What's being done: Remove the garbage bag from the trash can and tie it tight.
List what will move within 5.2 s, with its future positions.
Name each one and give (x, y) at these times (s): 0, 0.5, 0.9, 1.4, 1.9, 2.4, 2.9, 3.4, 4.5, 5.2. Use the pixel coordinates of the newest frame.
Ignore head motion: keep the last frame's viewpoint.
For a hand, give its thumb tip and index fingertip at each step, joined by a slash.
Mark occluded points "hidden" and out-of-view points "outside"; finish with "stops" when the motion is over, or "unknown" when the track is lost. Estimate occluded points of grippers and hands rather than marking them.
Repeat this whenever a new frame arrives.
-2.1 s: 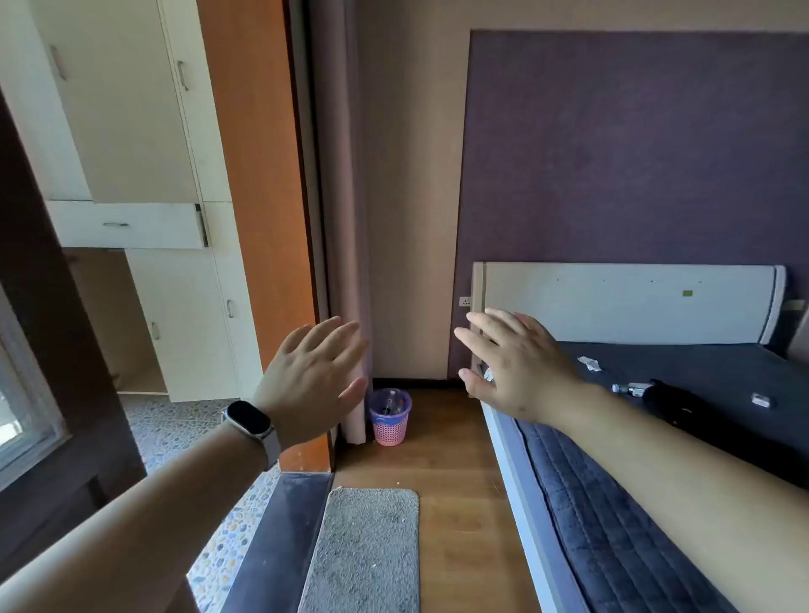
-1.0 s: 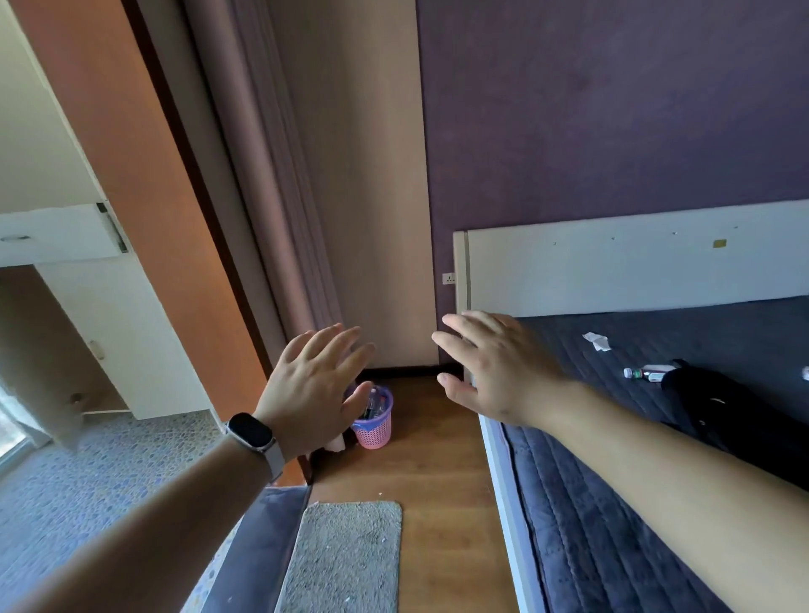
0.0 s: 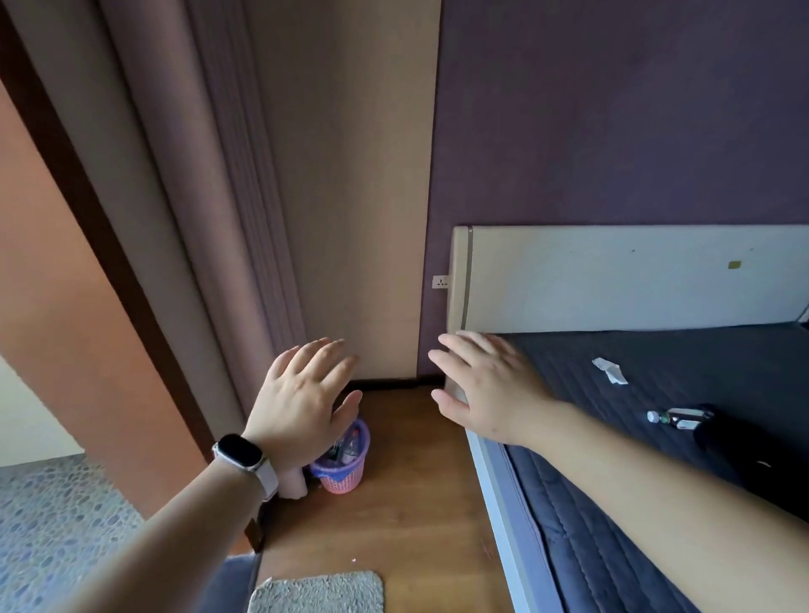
blue garbage bag with plastic bottles: (344, 450) (344, 450) (344, 450) (344, 450) (344, 450) (344, 450) (344, 450) (344, 450) (337, 438) (341, 429)
left hand: (355, 394)/(350, 363) (376, 326)/(370, 308) (415, 281)/(408, 267) (381, 264)/(373, 261) (345, 256)/(337, 253) (326, 277)/(313, 275) (336, 301)/(321, 308) (342, 395)/(331, 410) (335, 471)/(338, 475) (337, 465)/(335, 467)
right hand: (439, 390)/(440, 359) (429, 322)/(427, 304) (452, 273)/(448, 262) (419, 259)/(415, 253) (368, 245)/(362, 243) (339, 258)/(326, 258) (345, 282)/(330, 285) (347, 356)/(338, 358) (360, 411)/(359, 409) (348, 406)/(346, 407)

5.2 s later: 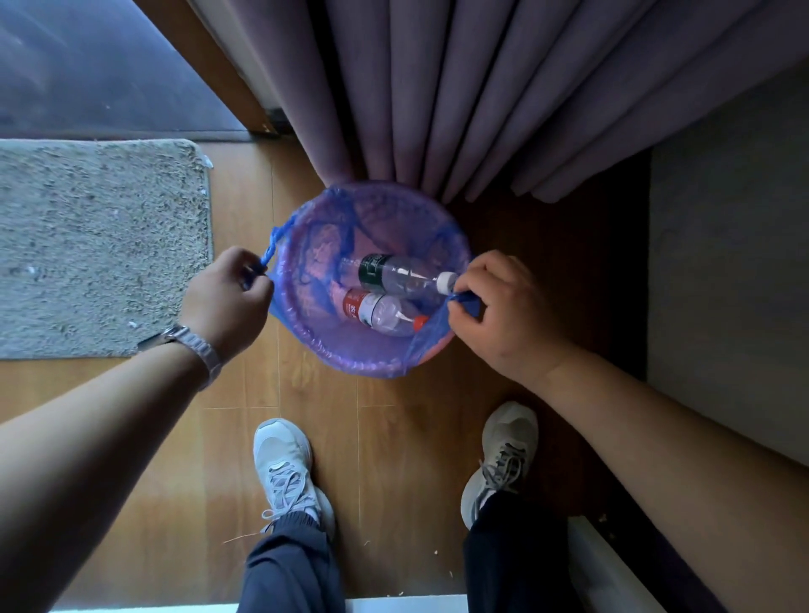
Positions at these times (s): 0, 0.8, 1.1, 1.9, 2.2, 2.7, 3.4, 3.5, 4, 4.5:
blue garbage bag with plastic bottles: (372, 281) (379, 296) (382, 295) (383, 300) (378, 315) (340, 384) hidden hidden hidden hidden
left hand: (261, 274)/(263, 268) (323, 219)/(315, 203) (330, 194)/(329, 197) (279, 288)/(267, 270) (269, 304)/(267, 306) (255, 333)/(250, 334) unknown
right hand: (457, 300)/(462, 292) (472, 307)/(475, 323) (483, 323)/(483, 327) (466, 351)/(477, 350) (457, 418)/(466, 433) (415, 430)/(425, 436) unknown

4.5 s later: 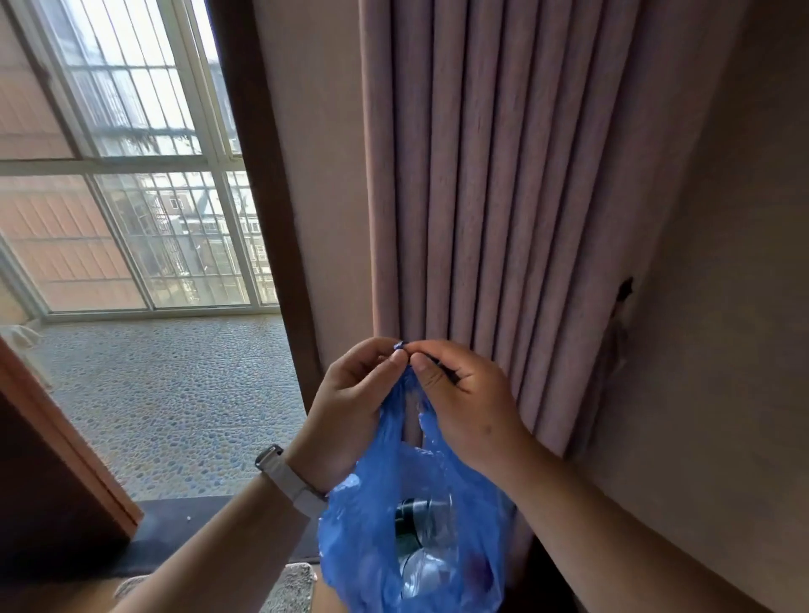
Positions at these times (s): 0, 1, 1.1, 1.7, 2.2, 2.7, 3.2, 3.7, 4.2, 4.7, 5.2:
blue garbage bag with plastic bottles: (412, 521) (387, 467) (385, 468) (397, 453) (407, 472) (389, 465) (395, 480) (396, 468) (393, 474) (362, 457) (379, 486)
left hand: (413, 357)/(417, 360) (420, 378)/(390, 347) (418, 383)/(391, 346) (410, 380)/(396, 356) (393, 372)/(396, 359) (392, 375)/(392, 357) (386, 358)/(399, 354) (376, 365)/(384, 369) (362, 369)/(360, 386) (308, 381)/(315, 384) (386, 380)/(390, 375)
right hand: (415, 352)/(397, 347) (424, 305)/(412, 312) (420, 306)/(409, 315) (409, 336)/(404, 333) (403, 403)/(395, 392) (399, 389)/(393, 365) (399, 376)/(390, 375) (424, 350)/(419, 358) (467, 371)/(470, 374) (461, 374)/(461, 388) (390, 380)/(380, 376)

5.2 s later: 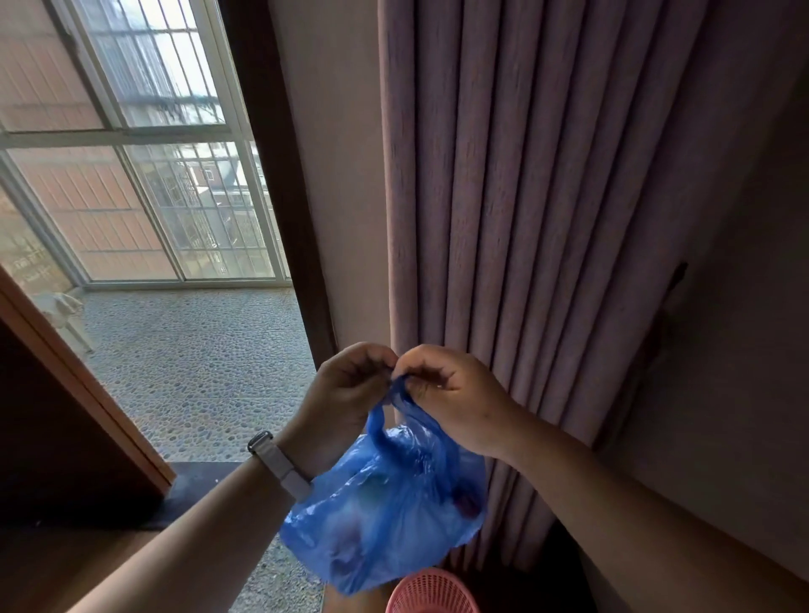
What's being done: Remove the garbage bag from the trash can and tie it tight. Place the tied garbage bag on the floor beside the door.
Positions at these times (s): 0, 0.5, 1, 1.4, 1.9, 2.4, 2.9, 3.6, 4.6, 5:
blue garbage bag with plastic bottles: (386, 503) (433, 497) (468, 495) (370, 511) outside outside outside outside outside outside
left hand: (398, 381)/(403, 377) (452, 373)/(453, 357) (450, 369)/(460, 367) (363, 384)/(364, 384) outside outside outside outside outside outside
right hand: (403, 382)/(390, 379) (441, 355)/(438, 350) (479, 426)/(475, 402) (369, 478)/(372, 461) (69, 559)/(86, 541) outside outside outside outside outside

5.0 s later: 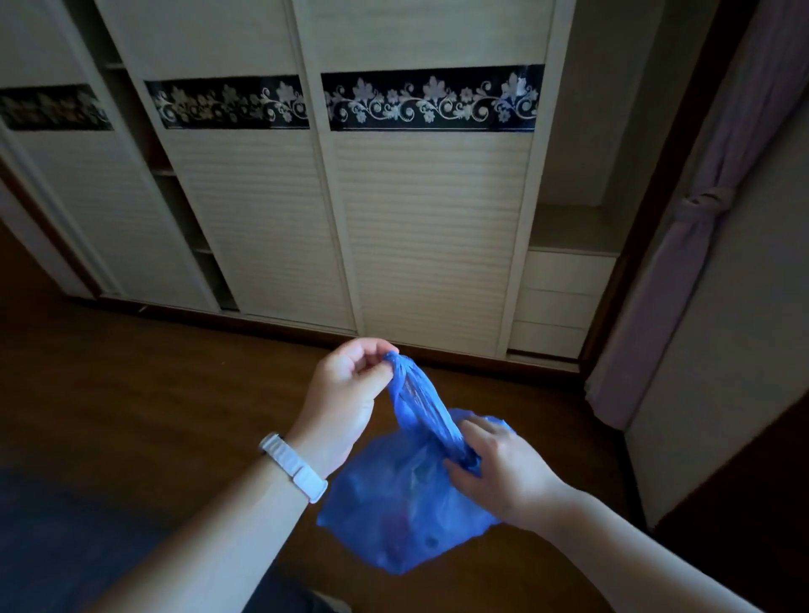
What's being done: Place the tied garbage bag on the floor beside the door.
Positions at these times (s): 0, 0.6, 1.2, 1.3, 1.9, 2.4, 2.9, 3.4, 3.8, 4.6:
blue garbage bag with plastic bottles: (407, 495) (332, 296) (284, 236) (277, 225) (213, 204) (107, 208) (41, 213) outside outside outside
left hand: (390, 367)/(398, 355) (326, 227)/(328, 220) (268, 197)/(269, 186) (258, 191)/(260, 182) (184, 181)/(185, 172) (70, 186)/(71, 176) (3, 202)/(3, 189) outside outside outside
right hand: (448, 462)/(467, 459) (363, 284)/(365, 278) (307, 231)/(305, 228) (296, 222)/(292, 220) (223, 210)/(219, 207) (126, 213)/(120, 209) (60, 222)/(59, 226) (13, 207)/(10, 207) outside outside

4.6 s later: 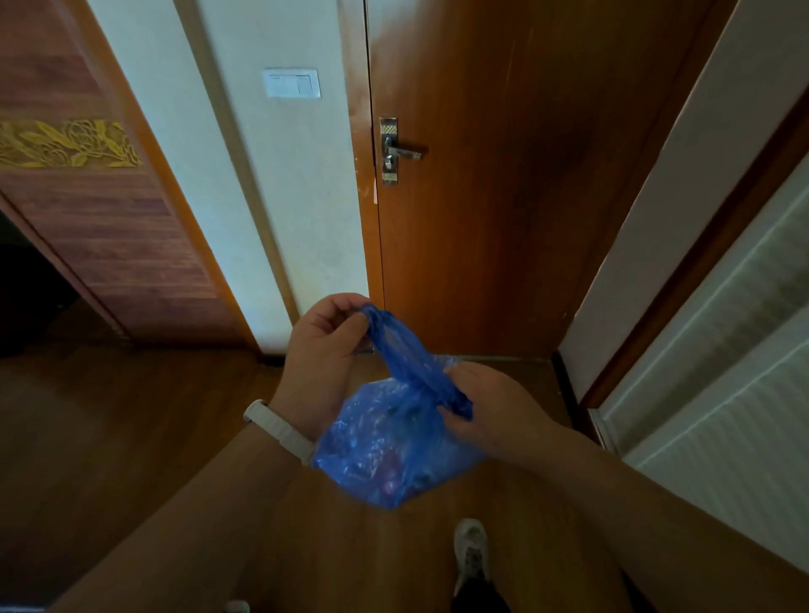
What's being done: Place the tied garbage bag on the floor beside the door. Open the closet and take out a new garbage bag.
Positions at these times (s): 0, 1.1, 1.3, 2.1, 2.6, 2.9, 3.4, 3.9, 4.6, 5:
blue garbage bag with plastic bottles: (393, 434) (360, 280) (339, 266) (319, 315) (328, 357) (335, 362) (345, 368) stops
left hand: (358, 317)/(375, 306) (337, 183)/(344, 168) (305, 181)/(309, 166) (283, 263)/(283, 254) (302, 323)/(303, 316) (311, 335)/(311, 330) (308, 326)/(307, 325) (287, 270)/(283, 273) (282, 191)/(267, 189) (255, 180)/(230, 179)
right hand: (435, 410)/(436, 396) (383, 230)/(381, 225) (351, 219)/(355, 212) (318, 284)/(318, 281) (334, 335)/(331, 331) (336, 346)/(335, 343) (333, 325)/(331, 321) (307, 260)/(309, 263) (289, 169)/(284, 177) (267, 167)/(250, 171)

